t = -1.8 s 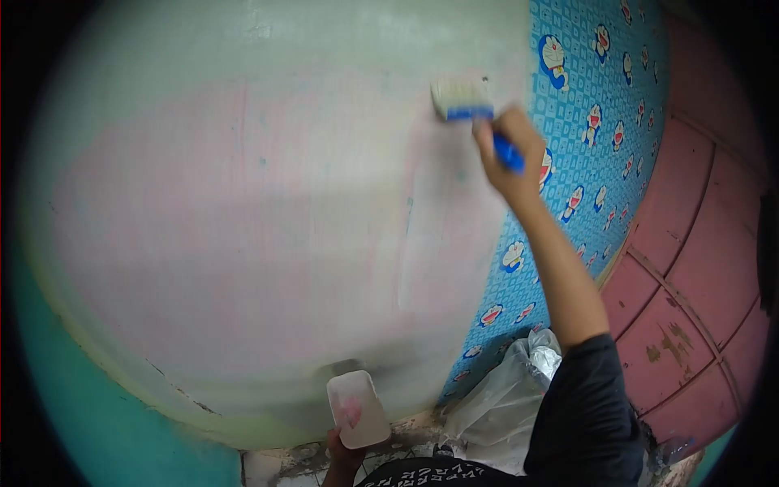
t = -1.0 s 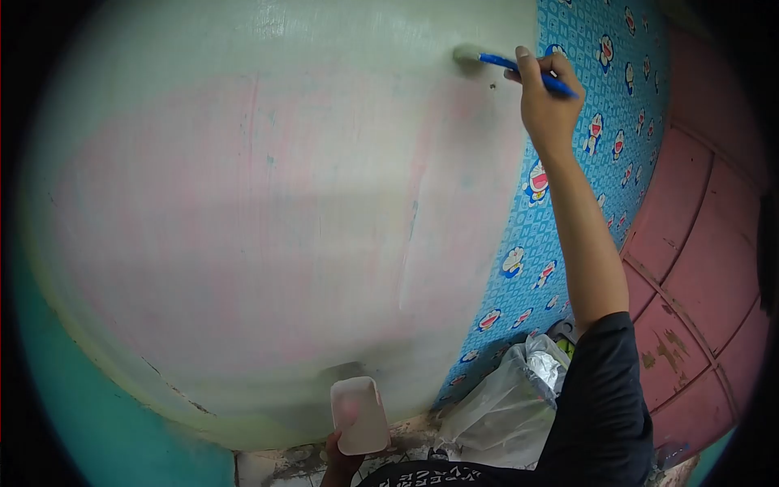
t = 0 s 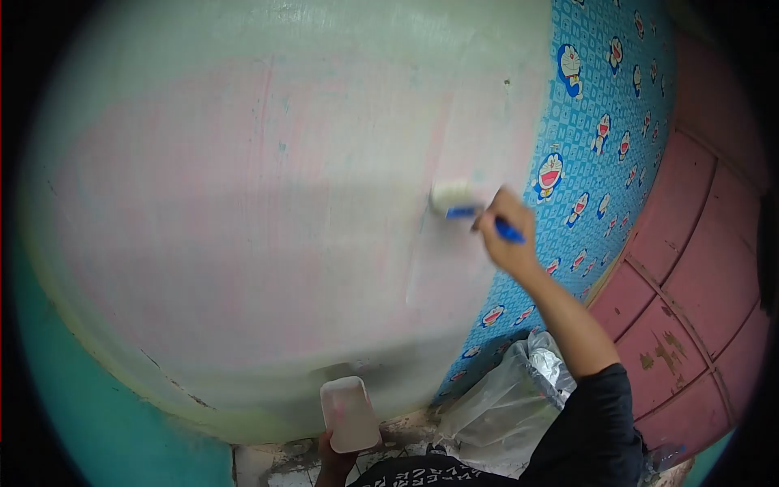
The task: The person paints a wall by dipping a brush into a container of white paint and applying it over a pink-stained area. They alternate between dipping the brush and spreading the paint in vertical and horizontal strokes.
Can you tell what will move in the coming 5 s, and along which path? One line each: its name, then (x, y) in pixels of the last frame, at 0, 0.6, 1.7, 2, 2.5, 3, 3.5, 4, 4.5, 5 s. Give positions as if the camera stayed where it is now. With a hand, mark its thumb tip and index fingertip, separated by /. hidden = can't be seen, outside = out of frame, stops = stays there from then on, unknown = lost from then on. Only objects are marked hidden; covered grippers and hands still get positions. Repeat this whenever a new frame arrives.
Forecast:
blue-handled paintbrush: (473, 213) (510, 108) (424, 372) (440, 294) (422, 361) (433, 329) (431, 302) (425, 359) (424, 350) (435, 319)
rectangular plastic paint container: (349, 415) (352, 416) (346, 420) (345, 423) (346, 420) (341, 417) (341, 417) (330, 421) (336, 424) (342, 427)
left hand: (327, 429)/(348, 416) (327, 430)/(348, 417) (325, 437)/(343, 425) (322, 437)/(342, 424) (324, 435)/(345, 424) (320, 432)/(339, 420) (318, 430)/(339, 421) (309, 435)/(328, 424) (313, 436)/(334, 426) (323, 443)/(341, 431)
right hand: (480, 213)/(489, 224) (517, 108)/(526, 126) (424, 365)/(431, 371) (445, 292)/(450, 303) (422, 358)/(429, 364) (434, 334)/(439, 340) (436, 302)/(438, 313) (427, 352)/(432, 357) (426, 353)/(430, 359) (446, 321)/(450, 326)

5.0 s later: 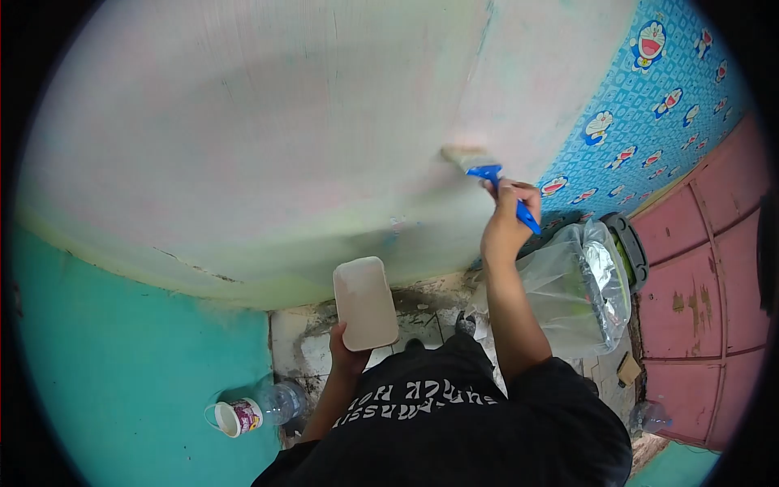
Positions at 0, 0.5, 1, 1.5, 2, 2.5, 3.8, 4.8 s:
blue-handled paintbrush: (491, 178) (473, 251) (492, 214) (485, 216) (476, 215) (479, 213) (566, 43) hidden
rectangular plastic paint container: (365, 303) (365, 306) (366, 309) (373, 310) (380, 304) (380, 305) (363, 292) (418, 273)
left hand: (341, 323)/(363, 306) (341, 325)/(363, 308) (341, 328)/(363, 312) (348, 325)/(371, 311) (351, 318)/(374, 306) (352, 320)/(373, 308) (338, 309)/(365, 291) (397, 295)/(408, 274)
right hand: (506, 184)/(510, 192) (485, 247)/(485, 251) (509, 222)/(509, 223) (505, 224)/(497, 222) (494, 220)/(487, 221) (500, 216)/(493, 218) (607, 80)/(597, 75) unknown

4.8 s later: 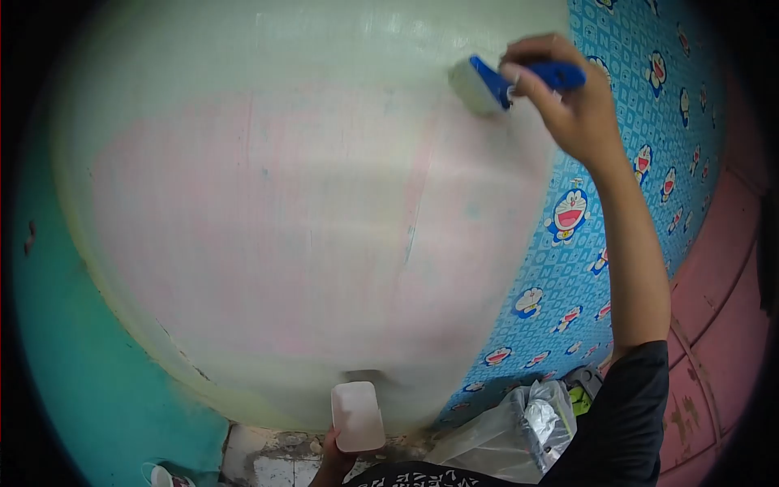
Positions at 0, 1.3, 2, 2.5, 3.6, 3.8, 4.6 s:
blue-handled paintbrush: (509, 80) (520, 135) (580, 119) (461, 355) (442, 387) (466, 366) (464, 385)
rectangular plastic paint container: (358, 416) (375, 428) (378, 434) (378, 442) (376, 444) (380, 444) (371, 454)
left hand: (337, 428)/(350, 416) (355, 441)/(368, 428) (362, 446)/(371, 432) (359, 454)/(370, 440) (357, 454)/(374, 442) (360, 455)/(378, 441) (351, 465)/(370, 458)
right hand: (510, 72)/(512, 60) (528, 171)/(525, 157) (585, 116)/(582, 93) (466, 378)/(455, 370) (450, 406)/(441, 401) (479, 381)/(467, 373) (469, 402)/(461, 394)

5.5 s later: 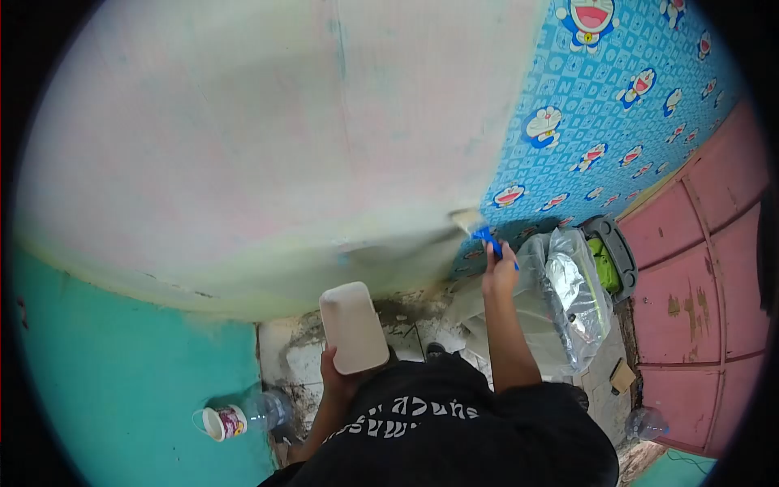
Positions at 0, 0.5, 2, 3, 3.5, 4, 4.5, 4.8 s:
blue-handled paintbrush: (484, 236) (487, 242) (436, 216) (398, 249) (386, 245) (401, 273) (420, 283) (432, 284)
rectangular plastic paint container: (353, 328) (318, 312) (305, 306) (297, 309) (309, 306) (338, 291) (386, 284) (403, 287)
left hand: (332, 345)/(349, 329) (295, 326)/(313, 313) (282, 318)/(296, 303) (274, 323)/(288, 307) (286, 319)/(298, 299) (313, 308)/(320, 280) (370, 310)/(357, 272) (388, 312)/(375, 275)
right hand: (505, 246)/(500, 244) (503, 250)/(498, 249) (460, 221)/(458, 231) (415, 260)/(419, 261) (420, 261)/(415, 258) (426, 272)/(436, 263) (427, 278)/(434, 261) (437, 279)/(442, 262)

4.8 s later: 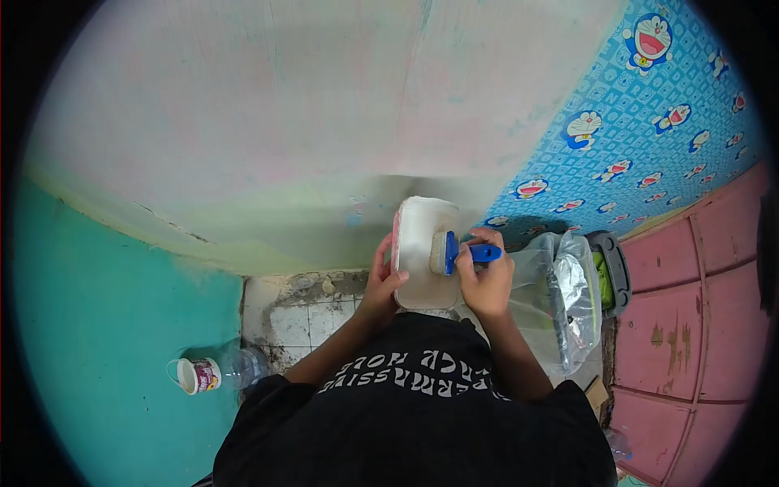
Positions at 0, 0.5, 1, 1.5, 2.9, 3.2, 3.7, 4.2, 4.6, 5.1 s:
blue-handled paintbrush: (460, 253) (480, 256) (492, 244) (484, 249) (413, 247) (410, 214) (414, 243) (407, 194) (405, 191) (405, 240)
rectangular plastic paint container: (425, 253) (430, 262) (429, 260) (423, 260) (302, 255) (292, 261) stops
left hand: (406, 275)/(395, 237) (410, 283)/(402, 246) (407, 277)/(404, 251) (400, 276)/(402, 252) (275, 262)/(287, 239) (266, 267)/(279, 246) (260, 267)/(273, 248) stops
right hand: (466, 249)/(474, 233) (489, 250)/(496, 234) (516, 238)/(522, 233) (508, 248)/(512, 247) (426, 258)/(427, 263) (420, 220)/(425, 229) (424, 245)/(426, 254) (425, 214)/(427, 222) (425, 191)/(423, 201) (417, 237)/(418, 245)

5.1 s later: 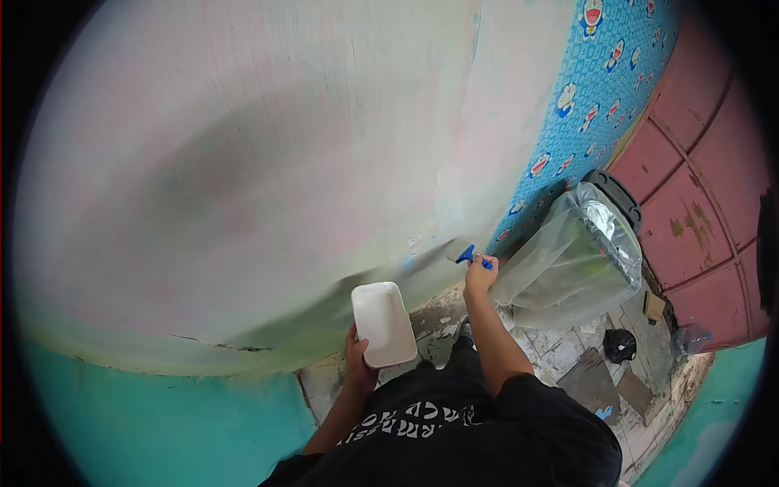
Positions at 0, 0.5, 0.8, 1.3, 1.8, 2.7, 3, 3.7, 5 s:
blue-handled paintbrush: (469, 256) (470, 213) (472, 215) (474, 214) (506, 75) (493, 141) (485, 169) (479, 231) (505, 60)
right hand: (477, 248)/(481, 254) (490, 223)/(493, 228) (486, 210)/(490, 218) (494, 219)/(496, 225) (554, 93)/(554, 105) (525, 149)/(537, 153) (517, 166)/(518, 170) (497, 226)/(499, 230) (521, 85)/(516, 68)

